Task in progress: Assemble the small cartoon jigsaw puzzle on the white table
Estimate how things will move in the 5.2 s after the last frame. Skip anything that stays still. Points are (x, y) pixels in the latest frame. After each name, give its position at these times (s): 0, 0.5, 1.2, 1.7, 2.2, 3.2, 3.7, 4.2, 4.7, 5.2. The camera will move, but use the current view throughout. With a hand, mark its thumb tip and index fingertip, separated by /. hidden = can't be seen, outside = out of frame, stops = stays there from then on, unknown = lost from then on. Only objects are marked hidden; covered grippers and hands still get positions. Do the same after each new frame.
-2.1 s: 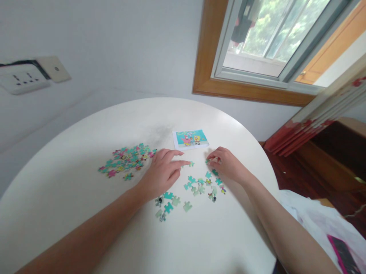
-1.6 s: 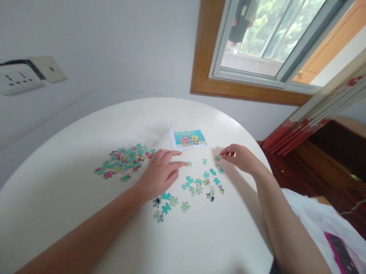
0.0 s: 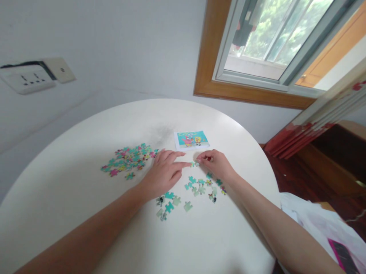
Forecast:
left hand: (179, 169)/(193, 165) (179, 169)/(193, 165) (177, 166)/(190, 159) (174, 167)/(183, 158) (172, 167)/(183, 158) (172, 167)/(183, 158) (172, 167)/(183, 158) (172, 168)/(183, 158) (172, 169)/(184, 159) (175, 169)/(184, 160)
right hand: (200, 160)/(197, 162) (198, 160)/(194, 162) (208, 154)/(203, 154) (221, 145)/(219, 146) (225, 158)/(221, 157) (225, 161)/(219, 159) (223, 161)/(219, 159) (222, 161)/(219, 160) (221, 159)/(217, 158) (222, 160)/(217, 158)

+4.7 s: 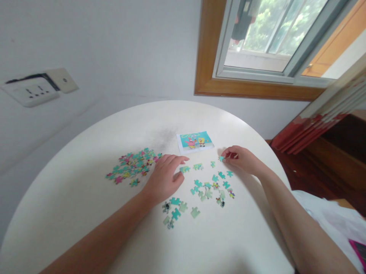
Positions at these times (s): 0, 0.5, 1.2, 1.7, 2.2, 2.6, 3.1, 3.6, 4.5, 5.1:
left hand: (177, 173)/(188, 162) (180, 173)/(189, 162) (180, 173)/(189, 162) (181, 173)/(189, 163) (182, 173)/(190, 164) (181, 173)/(189, 164) (180, 173)/(188, 165) (180, 173)/(189, 166) (144, 153)/(146, 151) (151, 154)/(146, 154)

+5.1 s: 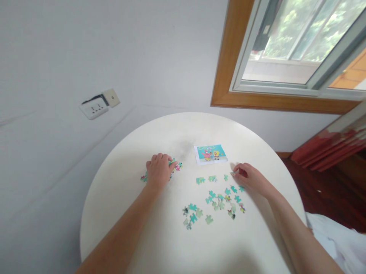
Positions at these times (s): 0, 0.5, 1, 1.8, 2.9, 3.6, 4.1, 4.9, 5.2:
left hand: (174, 161)/(170, 161) (172, 162)/(170, 162) (174, 164)/(169, 162) (204, 187)/(208, 176) (200, 182)/(202, 179) stops
right hand: (234, 173)/(234, 173) (234, 173)/(234, 173) (234, 173)/(234, 173) (211, 183)/(210, 187) (205, 174)/(208, 176) (207, 183)/(203, 176) (209, 181)/(204, 176) stops

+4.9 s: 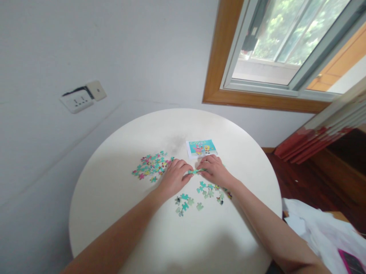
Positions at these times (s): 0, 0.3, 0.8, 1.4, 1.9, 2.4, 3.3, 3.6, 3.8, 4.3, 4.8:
right hand: (200, 173)/(197, 170) (199, 173)/(197, 170) (207, 173)/(203, 167) (205, 172)/(202, 169) (204, 172)/(200, 168) (206, 171)/(201, 171) (210, 171)/(205, 172) (227, 158)/(222, 159) (230, 161)/(225, 162) (223, 175)/(216, 176) (213, 190)/(211, 186)

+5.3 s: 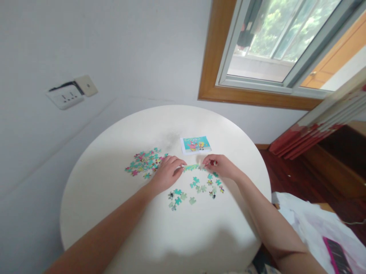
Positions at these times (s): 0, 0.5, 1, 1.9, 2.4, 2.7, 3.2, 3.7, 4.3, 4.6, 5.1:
left hand: (183, 168)/(186, 166) (182, 168)/(186, 167) (182, 168)/(186, 167) (182, 168)/(186, 167) (182, 168)/(186, 167) (182, 168)/(186, 167) (182, 168)/(186, 167) (180, 165)/(186, 165) stops
right hand: (208, 166)/(203, 166) (205, 163)/(199, 164) (205, 164)/(199, 164) (206, 165)/(202, 162) (206, 165)/(202, 166) (206, 165)/(201, 166) (209, 163)/(203, 164) (206, 166)/(204, 166) (203, 167)/(197, 165) (205, 165)/(198, 165) (223, 158)/(217, 158)

